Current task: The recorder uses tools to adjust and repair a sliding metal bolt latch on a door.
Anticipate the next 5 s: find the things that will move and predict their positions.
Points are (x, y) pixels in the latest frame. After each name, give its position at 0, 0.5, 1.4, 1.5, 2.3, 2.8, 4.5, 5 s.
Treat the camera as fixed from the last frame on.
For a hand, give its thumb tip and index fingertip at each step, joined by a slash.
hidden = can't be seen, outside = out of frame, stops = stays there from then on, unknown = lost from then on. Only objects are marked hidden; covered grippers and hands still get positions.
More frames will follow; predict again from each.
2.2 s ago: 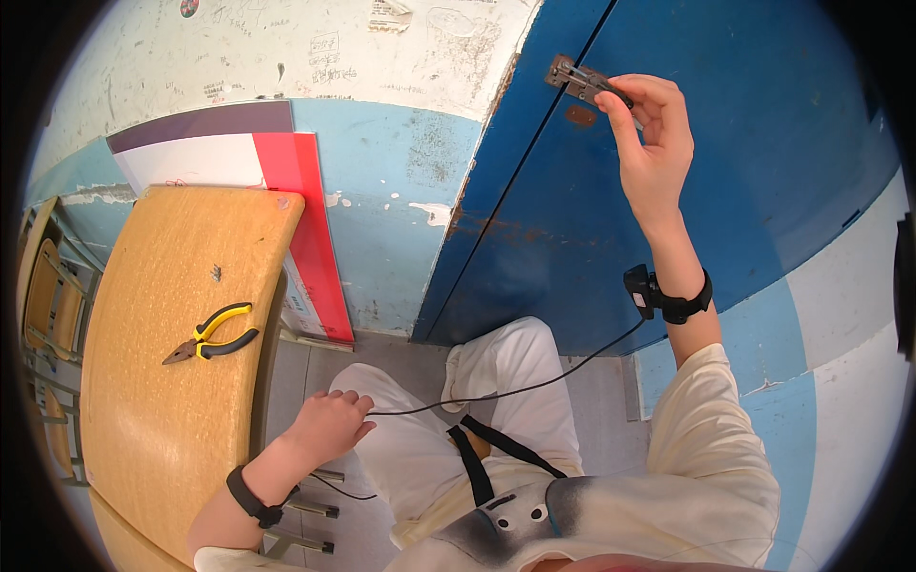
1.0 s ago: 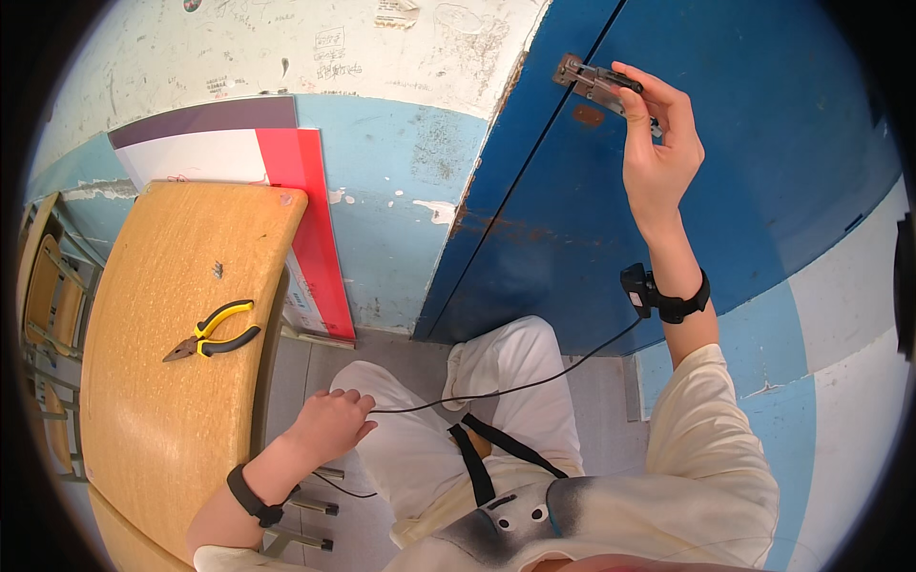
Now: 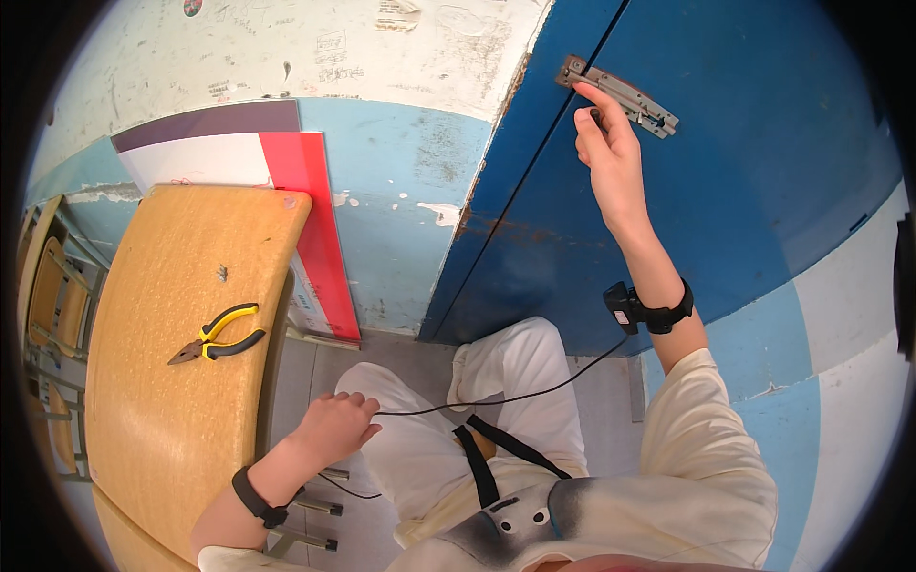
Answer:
black-handled screwdriver: (595, 120) (599, 144) (623, 89) (620, 90) (606, 83) (604, 90) (617, 74) (614, 74)
right hand: (579, 112)/(576, 92) (589, 114)/(581, 91) (624, 91)/(622, 82) (623, 91)/(622, 80) (614, 92)/(610, 75) (599, 99)/(599, 84) (632, 80)/(637, 68) (625, 82)/(626, 68)

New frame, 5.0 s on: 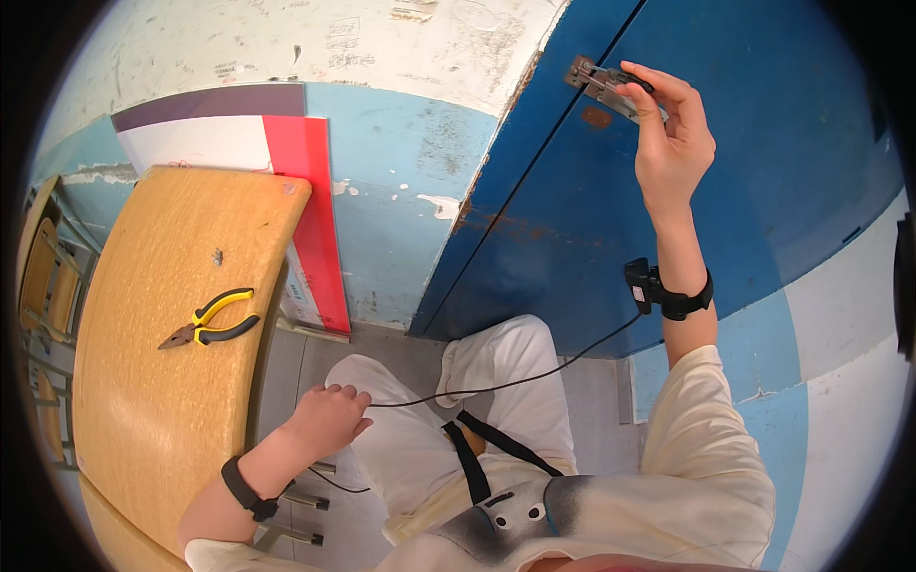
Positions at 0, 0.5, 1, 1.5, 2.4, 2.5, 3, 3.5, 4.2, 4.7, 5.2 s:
black-handled screwdriver: (623, 76) (625, 78) (635, 85) (627, 82) (622, 76) (612, 76) (614, 75) (625, 76) (625, 76) (594, 67) (604, 65)
right hand: (632, 84)/(634, 71) (638, 86)/(638, 69) (652, 97)/(656, 82) (642, 94)/(645, 80) (635, 86)/(640, 70) (623, 87)/(626, 70) (616, 78)/(622, 62) (632, 76)/(631, 64) (636, 70)/(620, 57) (653, 53)/(626, 71) (659, 47)/(646, 90)

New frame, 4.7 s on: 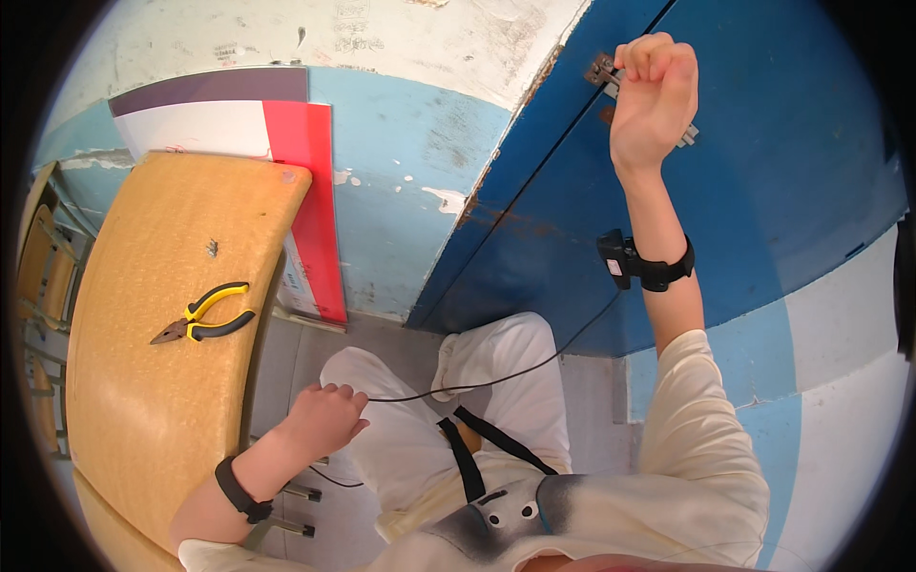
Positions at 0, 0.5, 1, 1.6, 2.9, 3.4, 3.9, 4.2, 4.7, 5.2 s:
black-handled screwdriver: (621, 67) (631, 67) (642, 67) hidden (658, 60) (380, 216) (243, 219) (255, 203) (609, 164) (598, 163)
right hand: (684, 59)/(653, 75) (689, 54)/(671, 96) (665, 41)/(654, 87) (652, 46)/(669, 89) (743, 40)/(721, 81) (350, 222)/(345, 218) (229, 237)/(223, 228) (245, 210)/(254, 202) (585, 130)/(585, 103) (581, 125)/(599, 89)

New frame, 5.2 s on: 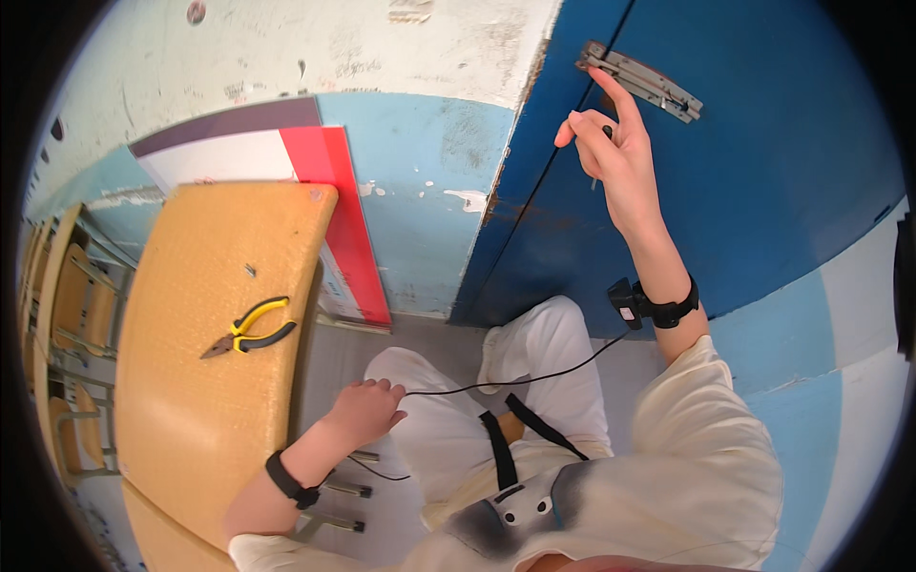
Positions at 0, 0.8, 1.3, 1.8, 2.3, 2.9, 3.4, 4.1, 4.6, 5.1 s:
black-handled screwdriver: (603, 150) (588, 147) (593, 131) (593, 139) (596, 127) (593, 122) (590, 113) (582, 107) (581, 112) (588, 119)
small silver screw: hidden (605, 103) (609, 94) (608, 100) (616, 87) (615, 83) (608, 78) stops
left hand: (401, 416)/(394, 397) (563, 61)/(549, 44) (559, 66)/(570, 54) (559, 63)/(572, 54) (559, 62)/(572, 52) (551, 66)/(559, 56) (553, 84)/(546, 70) (560, 69)/(548, 71) (563, 72)/(551, 77) (553, 79)/(548, 84)
right hand: (578, 116)/(594, 76) (571, 105)/(558, 107) (569, 100)/(571, 94) (568, 107)/(571, 103) (571, 92)/(580, 87) (573, 90)/(582, 84) (572, 79)/(580, 76) (573, 73)/(574, 76) (566, 80)/(571, 80) (571, 82)/(576, 86)

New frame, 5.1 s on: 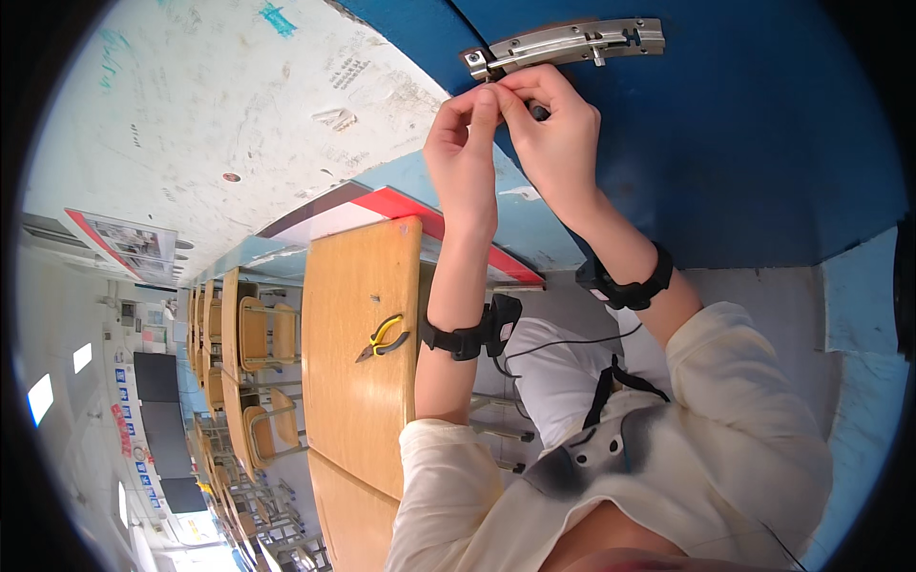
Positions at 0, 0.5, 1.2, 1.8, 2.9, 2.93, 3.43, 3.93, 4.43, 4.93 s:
black-handled screwdriver: (538, 113) (533, 120) (537, 116) (539, 109) (558, 140) (557, 141) (550, 125) (538, 121) (524, 132) (514, 133)
left hand: (479, 95)/(490, 91) (490, 75)/(477, 91) (486, 104)/(482, 103) (480, 89)/(500, 88) (487, 82)/(498, 83) (487, 83)/(498, 83) (481, 83)/(494, 80) stops
right hand: (495, 88)/(507, 86) (493, 94)/(492, 90) (498, 91)/(501, 90) (495, 91)/(508, 100) (537, 99)/(538, 103) (540, 99)/(540, 105) (560, 132)/(555, 109) (547, 132)/(545, 104) (534, 144)/(532, 140) (527, 144)/(507, 166)

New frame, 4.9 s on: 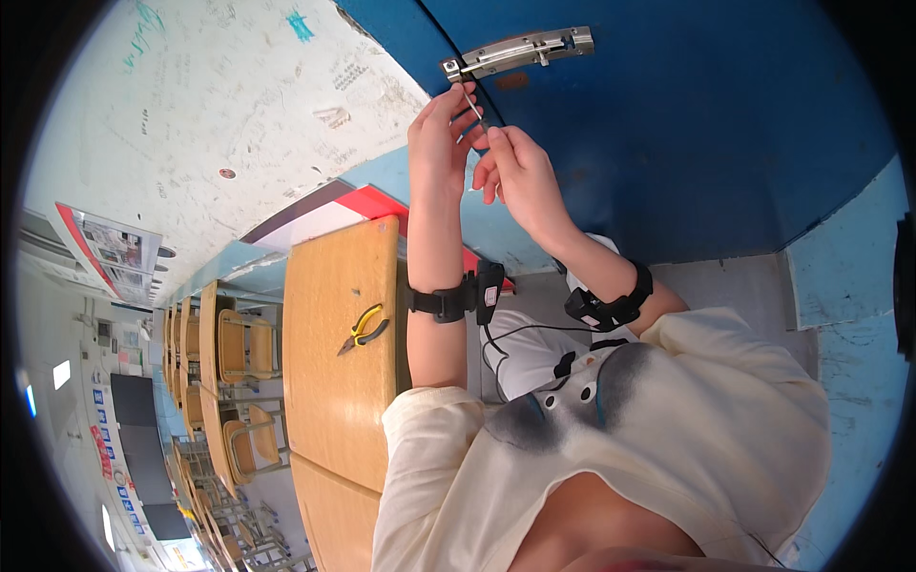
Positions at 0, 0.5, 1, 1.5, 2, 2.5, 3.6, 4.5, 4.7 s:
left hand: (454, 86)/(469, 85) (455, 89)/(469, 85) (453, 88)/(469, 85) (462, 94)/(483, 94) (466, 104)/(485, 106) (461, 114)/(495, 127) (467, 118)/(489, 128) (468, 119)/(482, 136) (469, 116)/(491, 134)
right hand: (494, 130)/(478, 151) (496, 129)/(475, 152) (491, 130)/(482, 148) (492, 128)/(472, 147) (489, 135)/(475, 159) (491, 135)/(476, 153) (485, 142)/(476, 158) (484, 145)/(471, 168) (493, 144)/(477, 163)

